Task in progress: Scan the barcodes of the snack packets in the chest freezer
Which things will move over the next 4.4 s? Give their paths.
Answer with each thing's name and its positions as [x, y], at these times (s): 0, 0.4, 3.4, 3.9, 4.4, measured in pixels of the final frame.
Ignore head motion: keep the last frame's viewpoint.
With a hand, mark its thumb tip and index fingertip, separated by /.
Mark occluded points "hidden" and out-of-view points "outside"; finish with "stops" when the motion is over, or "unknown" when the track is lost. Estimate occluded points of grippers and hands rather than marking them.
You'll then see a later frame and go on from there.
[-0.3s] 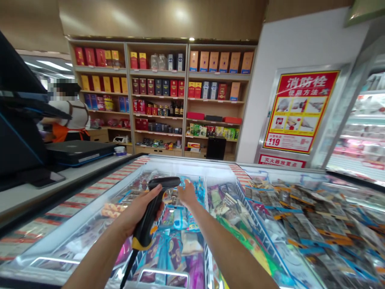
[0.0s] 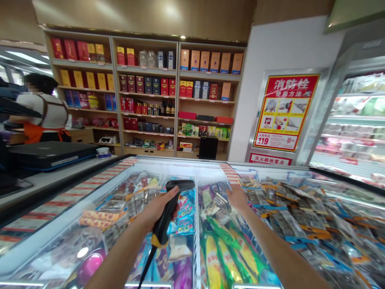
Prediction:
black and yellow barcode scanner: [167, 212] [188, 212] [198, 224] [198, 224] [207, 211]
blue-edged snack packet: hidden [234, 195] hidden hidden [247, 182]
left hand: [178, 187]/[180, 201] [197, 193]/[197, 206] [210, 208]/[209, 222] [211, 209]/[209, 223] [214, 193]/[214, 204]
right hand: [225, 188]/[225, 185] [231, 196]/[232, 195] unknown

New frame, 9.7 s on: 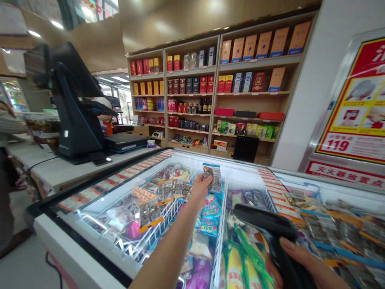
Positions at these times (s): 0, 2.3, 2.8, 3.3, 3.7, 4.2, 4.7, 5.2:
black and yellow barcode scanner: hidden hidden hidden hidden hidden [329, 272] [272, 257] [269, 259]
blue-edged snack packet: [212, 177] [187, 185] [186, 202] [172, 181] hidden hidden hidden hidden
blue-edged snack packet: hidden hidden hidden hidden [380, 280] [237, 196] [210, 186] [211, 186]
left hand: [214, 176]/[213, 176] [189, 188]/[189, 179] [190, 213]/[187, 194] [204, 191]/[203, 182] outside/[364, 265] [238, 196]/[237, 191] [211, 183]/[211, 181] [211, 184]/[211, 181]

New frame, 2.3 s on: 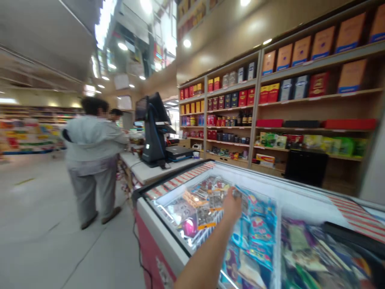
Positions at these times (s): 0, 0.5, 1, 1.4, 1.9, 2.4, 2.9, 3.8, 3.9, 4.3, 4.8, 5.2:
blue-edged snack packet: [237, 195] [237, 211] [221, 189] hidden hidden hidden hidden hidden hidden hidden hidden hidden
blue-edged snack packet: hidden hidden hidden outside [297, 218] [262, 201] [262, 201] [263, 204] stops
left hand: [238, 198]/[237, 190] [241, 223]/[236, 204] [254, 205]/[251, 195] unknown

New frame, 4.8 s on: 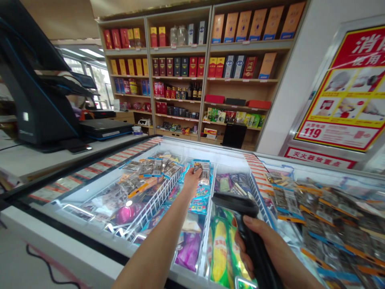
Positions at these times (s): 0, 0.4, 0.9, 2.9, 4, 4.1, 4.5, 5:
black and yellow barcode scanner: [248, 228] [248, 228] [247, 228] [293, 218] [259, 216] [275, 217] [341, 226] [359, 232]
blue-edged snack packet: [202, 172] [202, 172] [202, 172] hidden [186, 166] [185, 167] [180, 172] [180, 172]
right hand: [240, 216]/[238, 236] [240, 211]/[238, 232] [238, 210]/[234, 224] [282, 195]/[275, 200] [250, 196]/[248, 208] [265, 196]/[264, 208] [325, 203]/[321, 208] [345, 211]/[341, 217]

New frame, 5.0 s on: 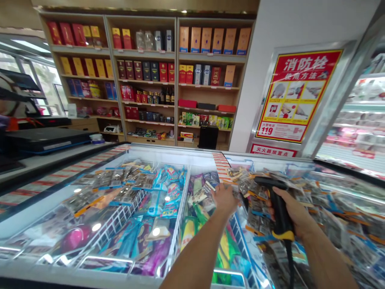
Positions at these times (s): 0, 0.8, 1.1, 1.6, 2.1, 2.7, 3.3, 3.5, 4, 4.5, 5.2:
black and yellow barcode scanner: [279, 204] [257, 199] [238, 191] [215, 206] [206, 211] [265, 199] [359, 223] [361, 228] [254, 198] [203, 208] [222, 200]
orange-edged snack packet: [232, 193] [201, 190] [193, 188] [165, 172] [168, 170] [137, 172] hidden hidden hidden hidden hidden
blue-edged snack packet: hidden hidden hidden hidden hidden hidden hidden [232, 202] [210, 212] [188, 194] [164, 174]
left hand: [240, 200]/[234, 189] [207, 202]/[203, 184] [198, 190]/[187, 180] [168, 174]/[168, 173] [168, 173]/[169, 171] [158, 178]/[150, 168] outside/[303, 249] [258, 226]/[251, 209] [207, 206]/[198, 195] unknown
right hand: [271, 190]/[269, 195] [251, 185]/[247, 190] [233, 177]/[229, 182] [209, 190]/[207, 206] [200, 198]/[197, 212] [257, 185]/[254, 190] [342, 202]/[338, 207] [344, 206]/[341, 211] [246, 181]/[243, 190] [197, 194]/[195, 205] [215, 188]/[213, 202]

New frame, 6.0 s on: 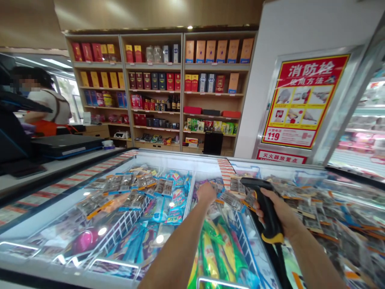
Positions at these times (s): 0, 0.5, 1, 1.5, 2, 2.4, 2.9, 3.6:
black and yellow barcode scanner: [265, 206] [221, 212] [211, 217] [227, 208] [271, 203] [277, 204] [273, 206] [231, 210]
orange-edged snack packet: [215, 191] [173, 178] [172, 177] [166, 177] [164, 179] hidden hidden hidden
blue-edged snack packet: hidden hidden hidden hidden hidden [215, 187] [213, 191] [174, 186]
left hand: [215, 189]/[214, 189] [171, 179]/[168, 180] [169, 178]/[166, 178] [160, 179]/[158, 174] [173, 187]/[175, 184] [211, 185]/[207, 181] [217, 194]/[206, 185] [175, 178]/[172, 184]
right hand: [258, 191]/[254, 195] [215, 196]/[214, 207] [205, 201]/[204, 216] [221, 194]/[219, 207] [262, 189]/[260, 193] [268, 188]/[264, 193] [266, 189]/[260, 193] [225, 194]/[221, 203]

